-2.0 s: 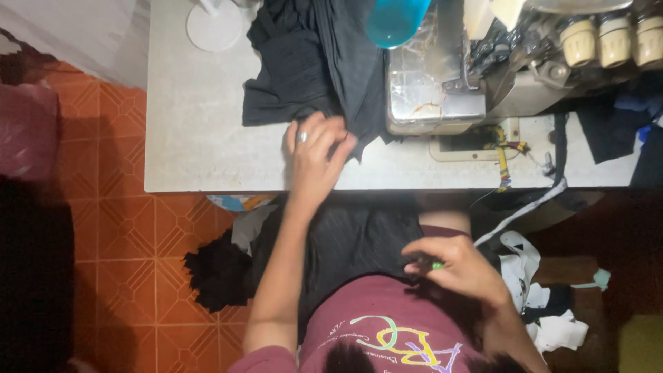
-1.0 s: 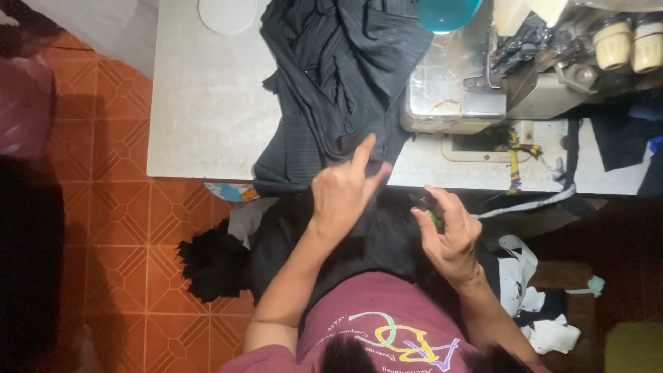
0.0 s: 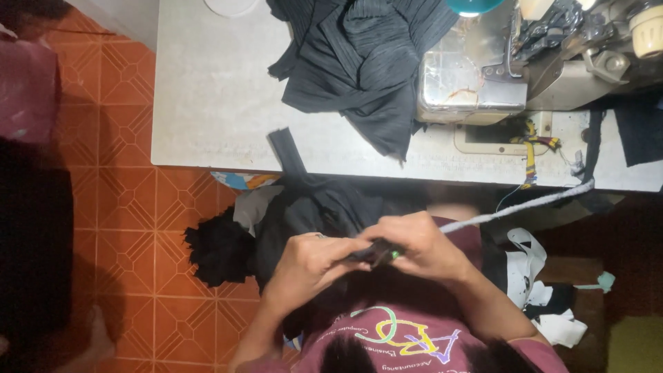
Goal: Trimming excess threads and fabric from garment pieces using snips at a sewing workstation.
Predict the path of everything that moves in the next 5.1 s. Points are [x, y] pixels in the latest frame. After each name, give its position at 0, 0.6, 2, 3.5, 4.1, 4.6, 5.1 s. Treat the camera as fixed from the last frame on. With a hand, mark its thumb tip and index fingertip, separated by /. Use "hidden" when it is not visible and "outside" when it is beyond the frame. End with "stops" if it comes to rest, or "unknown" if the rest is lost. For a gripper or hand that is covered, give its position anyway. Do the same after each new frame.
green-handled thread snips: [385, 254] [471, 246] [374, 296] [414, 126] [394, 214] [447, 197] [456, 260]
black ribbed garment piece: [326, 212] [320, 224] [364, 251] [364, 251] hidden hidden hidden
black ribbed garment piece: [368, 104] [368, 104] [347, 173] [364, 175] [360, 204] [313, 220] [349, 245]
left hand: [365, 268]/[367, 248] [227, 315]/[231, 287] [285, 243]/[294, 247] [366, 175]/[361, 169] [359, 212]/[361, 207] [184, 231]/[188, 206] [345, 173]/[344, 140]
right hand: [370, 250]/[361, 242] [447, 257]/[452, 244] [370, 334]/[359, 295] [421, 136]/[420, 126] [381, 214]/[378, 210] [414, 188]/[424, 189] [430, 275]/[431, 263]

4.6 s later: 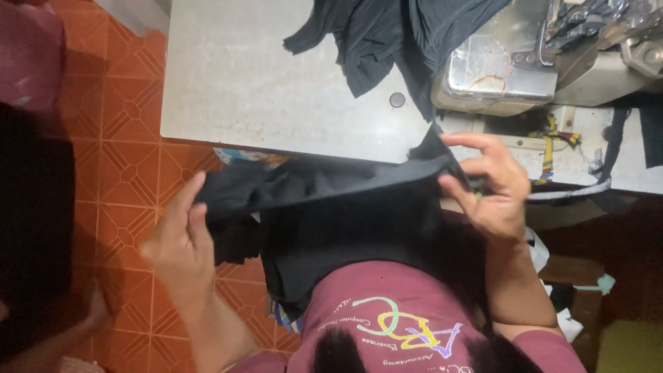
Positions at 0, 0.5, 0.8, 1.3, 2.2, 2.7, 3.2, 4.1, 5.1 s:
green-handled thread snips: [469, 186] [472, 251] [479, 260] [422, 238] [344, 195] [376, 129] [343, 178] [440, 234] [390, 194]
black ribbed garment piece: [331, 202] [365, 230] [365, 230] [365, 230] [365, 230] [365, 230] [365, 230] hidden hidden
black ribbed garment piece: [363, 47] [363, 47] outside [291, 126] [299, 171] [309, 164] [302, 179] [372, 234] [372, 234]
black ribbed garment piece: hidden hidden hidden hidden hidden hidden hidden [366, 52] [355, 140]
left hand: [201, 205]/[205, 180] [366, 157]/[368, 122] outside/[449, 8] [300, 224]/[297, 203] [293, 225]/[291, 227] [306, 218]/[307, 220] [298, 212]/[299, 213] [326, 235]/[326, 222] [349, 220]/[345, 220]
right hand: [435, 176]/[446, 177] [445, 264]/[446, 253] [446, 262]/[451, 260] [399, 256]/[399, 237] [349, 199]/[347, 189] [393, 126]/[382, 120] [345, 193]/[324, 144] [424, 238]/[425, 225] [397, 204]/[396, 185]

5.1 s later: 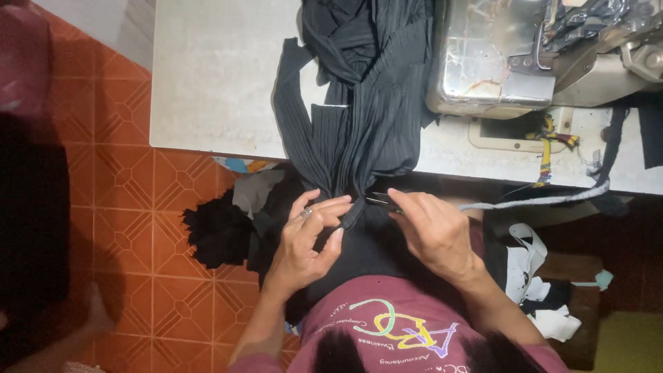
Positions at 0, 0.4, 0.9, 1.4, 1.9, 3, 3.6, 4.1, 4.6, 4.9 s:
green-handled thread snips: [385, 202] [388, 201] [411, 190] [399, 188] [358, 148] [431, 187] [447, 252] [450, 226] [331, 209] [380, 198]
black ribbed garment piece: [347, 150] [355, 149] [346, 163] [310, 177] [310, 186] [321, 228] [355, 244] stops
black ribbed garment piece: hidden hidden hidden hidden hidden [371, 72] [371, 72] [358, 120] [327, 156] [337, 148]
left hand: [344, 231]/[340, 231] [342, 234]/[336, 236] [233, 243]/[240, 254] [323, 215]/[324, 208] [320, 224]/[325, 214] [192, 204]/[192, 178] [331, 156]/[318, 130] [341, 168]/[348, 163] [306, 223]/[312, 222] [323, 199]/[324, 193]
right hand: [393, 211]/[391, 193] [391, 211]/[389, 193] [405, 174]/[401, 163] [373, 196]/[389, 152] [370, 154]/[364, 142] [424, 179]/[422, 170] [421, 267]/[420, 252] [424, 264]/[426, 204] [342, 218]/[333, 202] [377, 205]/[380, 180]

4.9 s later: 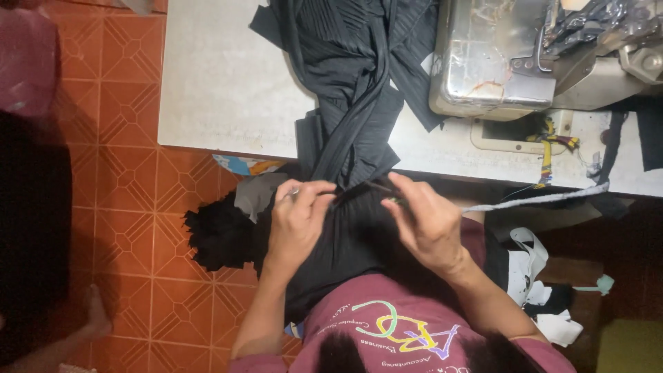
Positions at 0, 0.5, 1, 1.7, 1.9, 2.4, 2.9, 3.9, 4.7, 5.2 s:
green-handled thread snips: [390, 194] [446, 190] [373, 182] [363, 254] [422, 196] [484, 291] [425, 152] [463, 169] [386, 128] [440, 216]
black ribbed garment piece: [347, 145] [314, 126] [313, 208] [326, 223] [327, 219] [363, 246] [385, 253] stops
black ribbed garment piece: hidden hidden [329, 96] [329, 96] [329, 96] [329, 96] [328, 83] [331, 88] [310, 140] [335, 194]
left hand: [332, 194]/[333, 189] [293, 162]/[294, 156] [302, 235]/[323, 231] [324, 256]/[340, 249] [232, 202]/[243, 181] [304, 335]/[305, 278] [366, 142]/[364, 132] [396, 118]/[392, 119] [333, 190]/[331, 193] [239, 186]/[243, 181]
right hand: [386, 200]/[390, 175] [430, 188]/[442, 164] [386, 191]/[376, 173] [350, 272]/[342, 235] [420, 202]/[403, 187] [480, 312]/[460, 293] [422, 163]/[432, 139] [449, 170]/[467, 147] [395, 134]/[392, 125] [417, 225]/[418, 223]

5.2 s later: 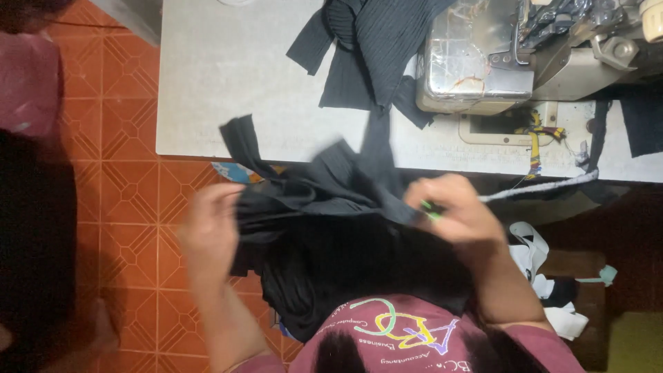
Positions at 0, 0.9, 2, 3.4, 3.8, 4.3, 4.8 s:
green-handled thread snips: [428, 210] [468, 236] [354, 143] [357, 147] [364, 201] [457, 162] [459, 259]
black ribbed garment piece: [321, 192] [366, 251] [366, 251] [366, 251] [366, 251] hidden hidden
black ribbed garment piece: [363, 67] [363, 67] [302, 125] [325, 155] [323, 168] [330, 215] [359, 234]
left hand: [233, 191]/[237, 185] [361, 163]/[369, 141] [311, 205]/[306, 211] [327, 207]/[320, 209] [336, 224]/[333, 223] [215, 187]/[213, 187] [338, 262]/[340, 234]
right hand: [406, 220]/[407, 218] [459, 245]/[441, 237] [361, 149]/[361, 136] [366, 154]/[359, 141] [345, 224]/[333, 173] [426, 152]/[438, 152] [445, 284]/[423, 255]

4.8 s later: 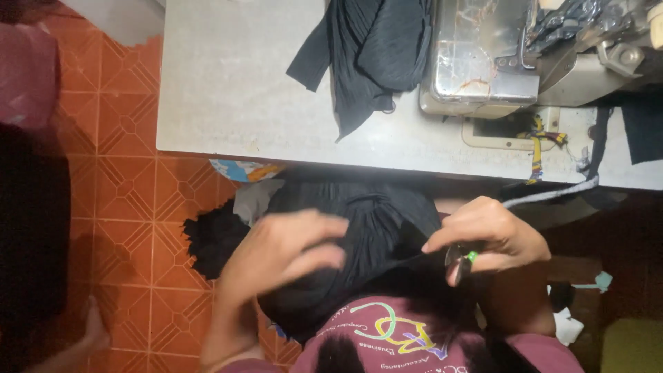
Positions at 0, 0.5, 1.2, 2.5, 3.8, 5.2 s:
green-handled thread snips: [464, 259] [498, 323] [420, 253] [372, 149] [417, 216] [438, 199]
black ribbed garment piece: [363, 233] [364, 249] [364, 249] [364, 249] hidden hidden
black ribbed garment piece: [357, 83] [358, 72] [325, 129] [314, 131] [342, 202] [367, 241]
black ribbed garment piece: hidden hidden hidden hidden [360, 56] [351, 83]
left hand: [341, 261]/[343, 233] [361, 128]/[352, 108] [256, 157]/[260, 163] [289, 97]/[278, 86] [301, 203]/[319, 198] [326, 160]/[330, 150]
right hand: [450, 284]/[427, 254] [487, 341]/[475, 332] [413, 269]/[399, 241] [367, 158]/[376, 131] [398, 225]/[397, 228] [415, 228]/[420, 177]

